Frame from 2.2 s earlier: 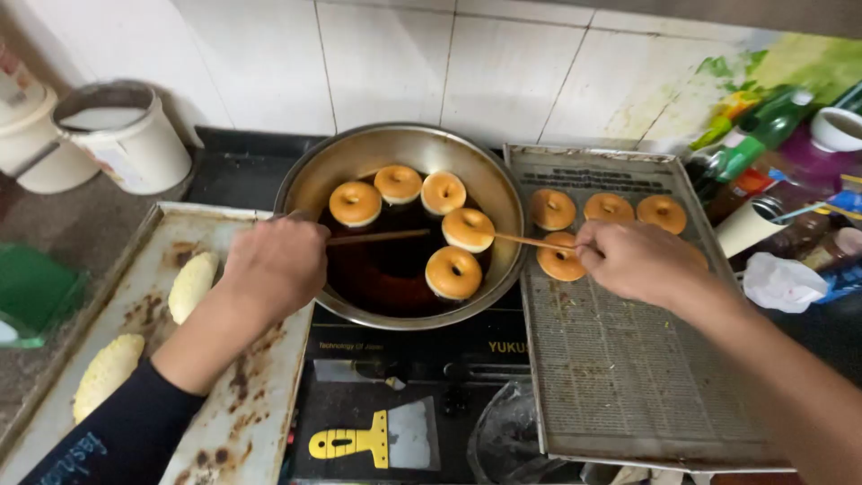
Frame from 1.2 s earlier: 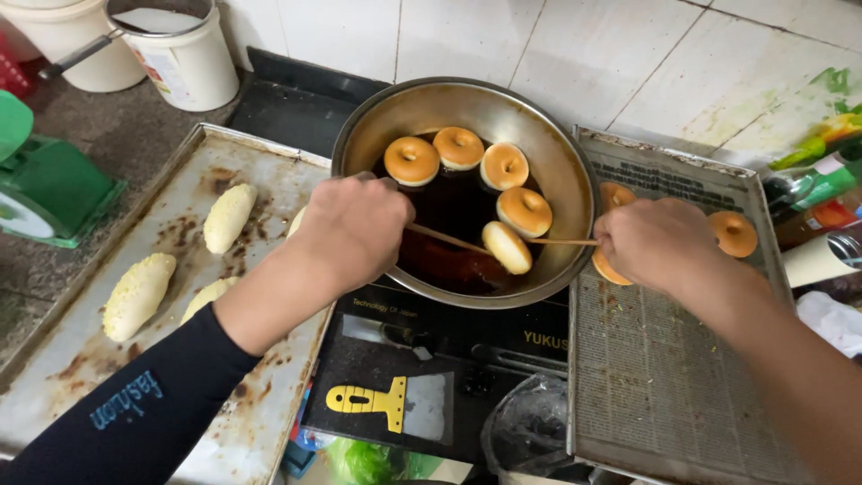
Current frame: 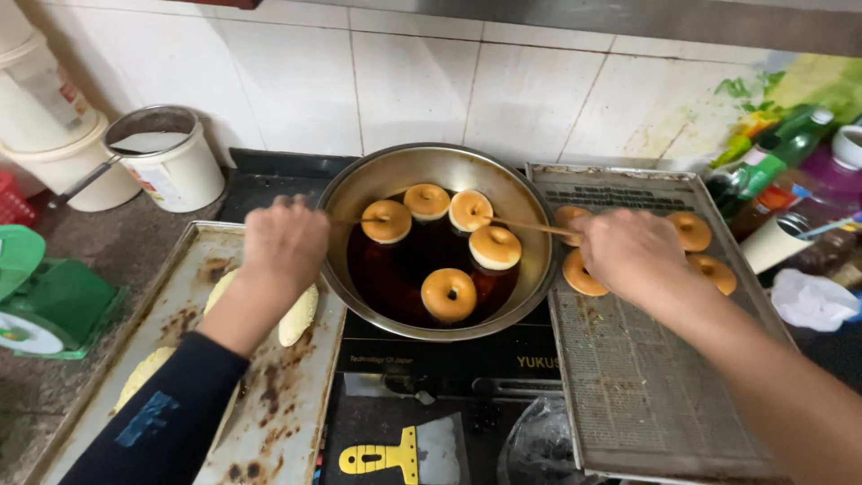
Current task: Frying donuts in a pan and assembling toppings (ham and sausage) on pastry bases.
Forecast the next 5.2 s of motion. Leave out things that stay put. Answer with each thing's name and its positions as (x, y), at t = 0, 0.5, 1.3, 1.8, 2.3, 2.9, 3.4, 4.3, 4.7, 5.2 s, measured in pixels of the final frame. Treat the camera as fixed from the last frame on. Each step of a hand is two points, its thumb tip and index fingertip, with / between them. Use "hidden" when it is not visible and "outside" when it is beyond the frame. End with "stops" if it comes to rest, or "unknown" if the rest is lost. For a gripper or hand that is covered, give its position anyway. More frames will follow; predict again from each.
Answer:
wooden chopstick: (350, 221) (429, 88) (374, 247) (673, 464) outside outside hidden hidden hidden hidden
wooden chopstick: (536, 228) (555, 143) (558, 254) (701, 427) outside outside hidden hidden hidden hidden
left hand: (308, 235)/(308, 238) (335, 169)/(372, 114) (322, 277)/(348, 233) outside/(621, 482) outside outside outside outside outside outside
right hand: (588, 238)/(574, 229) (624, 196)/(606, 165) (592, 248)/(562, 227) outside/(708, 451) outside outside outside outside outside outside

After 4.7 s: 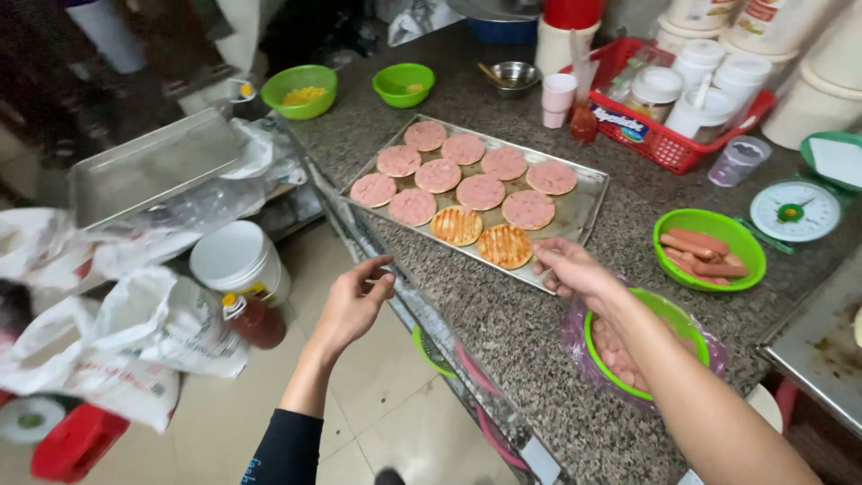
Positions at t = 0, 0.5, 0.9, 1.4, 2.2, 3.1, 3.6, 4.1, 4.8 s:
handful of sausage slices: hidden hidden hidden hidden (261, 308) (92, 383) (107, 370) (120, 371) (106, 373)
left hand: (393, 277)/(392, 256) (265, 297)/(274, 279) (220, 311)/(236, 290) (204, 313)/(219, 295) (182, 319)/(197, 300) (25, 387)/(21, 392) (14, 390)/(20, 393) (43, 376)/(44, 378) (50, 380)/(47, 381)
right hand: (535, 251)/(537, 251) (450, 252)/(466, 245) (342, 320)/(341, 295) (299, 338)/(294, 315) (262, 289)/(251, 294) (84, 369)/(87, 375) (100, 358)/(107, 361) (112, 363)/(119, 362) (102, 362)/(108, 364)

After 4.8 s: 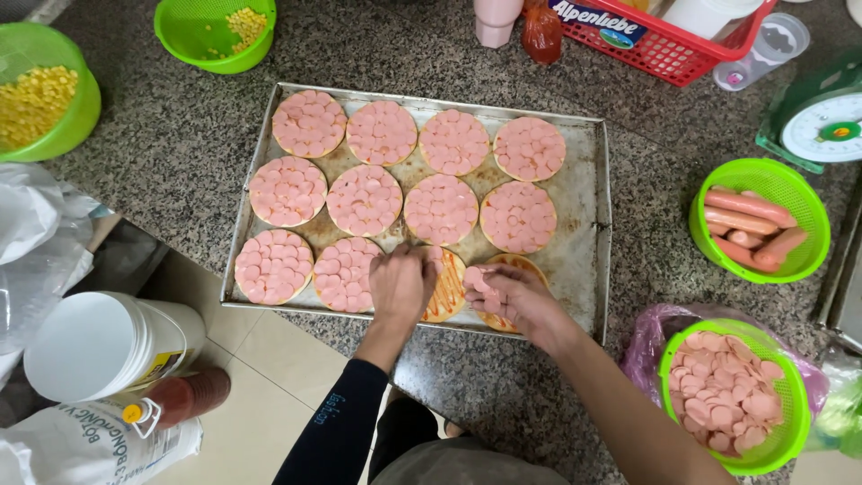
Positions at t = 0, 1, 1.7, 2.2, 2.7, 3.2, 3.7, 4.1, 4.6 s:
handful of sausage slices: (481, 284) (475, 291) (468, 287) (475, 292) (475, 302) (468, 304) (470, 300) (474, 294) (462, 292)
left hand: (430, 261)/(422, 258) (428, 281)/(423, 282) (435, 279)/(429, 285) (417, 289)/(413, 290) (427, 294)/(420, 296) (447, 298)/(440, 290) (421, 297)/(419, 296) (435, 309)/(430, 308) (434, 290)/(426, 292)
right hand: (487, 274)/(478, 271) (472, 282)/(465, 278) (472, 285)/(461, 277) (474, 285)/(468, 282) (469, 288)/(462, 284) (463, 292)/(455, 289) (466, 290)/(460, 290) (469, 285)/(465, 283) (461, 287)/(456, 283)

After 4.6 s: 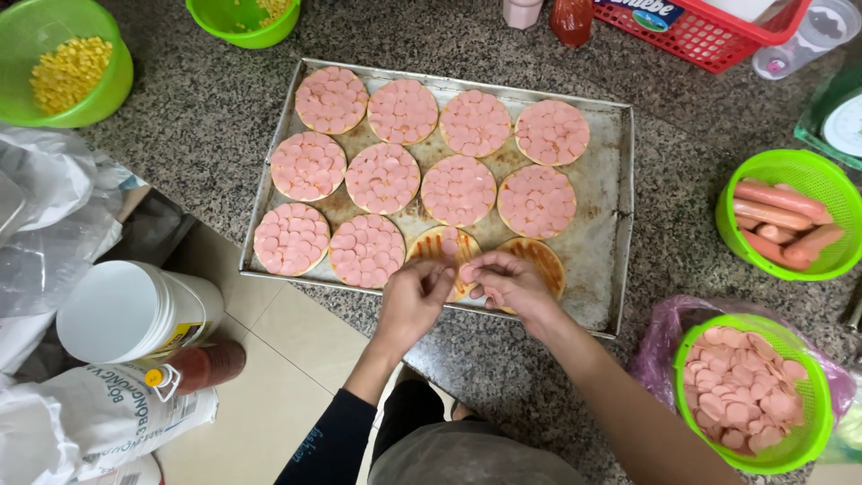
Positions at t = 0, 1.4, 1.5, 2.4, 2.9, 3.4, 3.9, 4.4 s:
handful of sausage slices: (475, 278) (472, 243) (468, 244) (460, 249) (457, 248) (456, 258) stops
left hand: (448, 274)/(439, 276) (431, 221)/(421, 223) (435, 222)/(429, 222) (416, 232)/(410, 236) (414, 229)/(403, 235) (404, 234)/(405, 236) (403, 240)/(396, 238) (416, 239)/(415, 231)
right hand: (474, 273)/(470, 268) (479, 236)/(474, 235) (476, 236)/(470, 236) (466, 243)/(461, 240) (463, 242)/(457, 241) (457, 243)/(448, 241) (454, 252)/(443, 243) (448, 243)/(439, 244)

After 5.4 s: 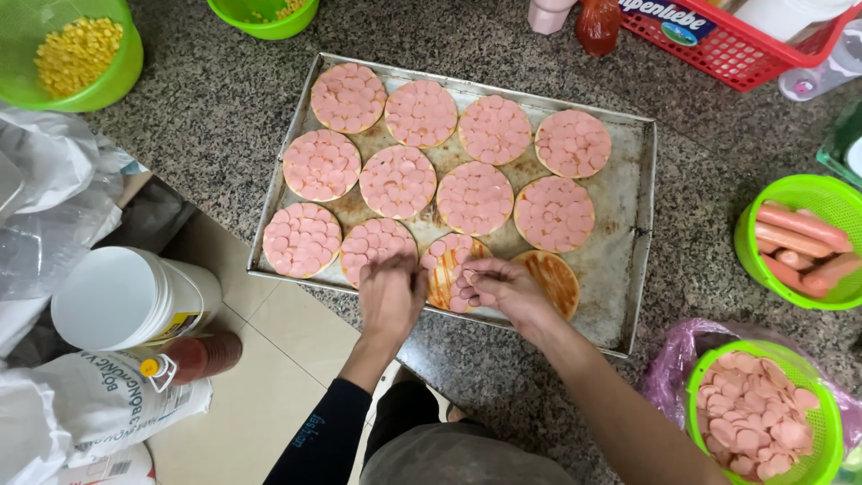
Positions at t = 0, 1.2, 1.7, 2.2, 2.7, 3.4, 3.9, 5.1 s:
left hand: (424, 271)/(417, 268) (424, 283)/(421, 284) (426, 275)/(419, 268) (414, 275)/(413, 275) (428, 285)/(420, 284) (423, 283)/(422, 278) (439, 294)/(432, 286) (470, 284)/(462, 268)

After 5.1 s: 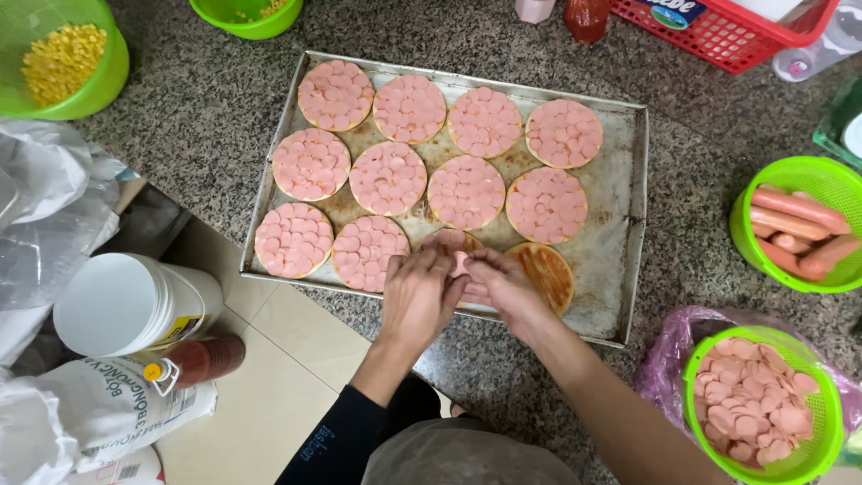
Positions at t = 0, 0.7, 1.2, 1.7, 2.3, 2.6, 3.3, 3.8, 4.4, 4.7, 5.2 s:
left hand: (462, 279)/(453, 263) (442, 250)/(438, 248) (459, 253)/(456, 250) (445, 253)/(440, 255) (437, 261)/(431, 263) (440, 255)/(434, 249) (438, 279)/(434, 278) (446, 260)/(441, 260) (690, 321)/(677, 315) (769, 376)/(762, 360) (779, 395)/(774, 382)
right hand: (470, 261)/(463, 258) (486, 258)/(485, 257) (486, 254)/(482, 254) (486, 251)/(483, 252) (485, 256)/(480, 257) (480, 260)/(476, 261) (478, 256)/(471, 260) (508, 252)/(500, 255) (754, 336)/(738, 334) (814, 429)/(824, 403) (814, 439)/(835, 421)

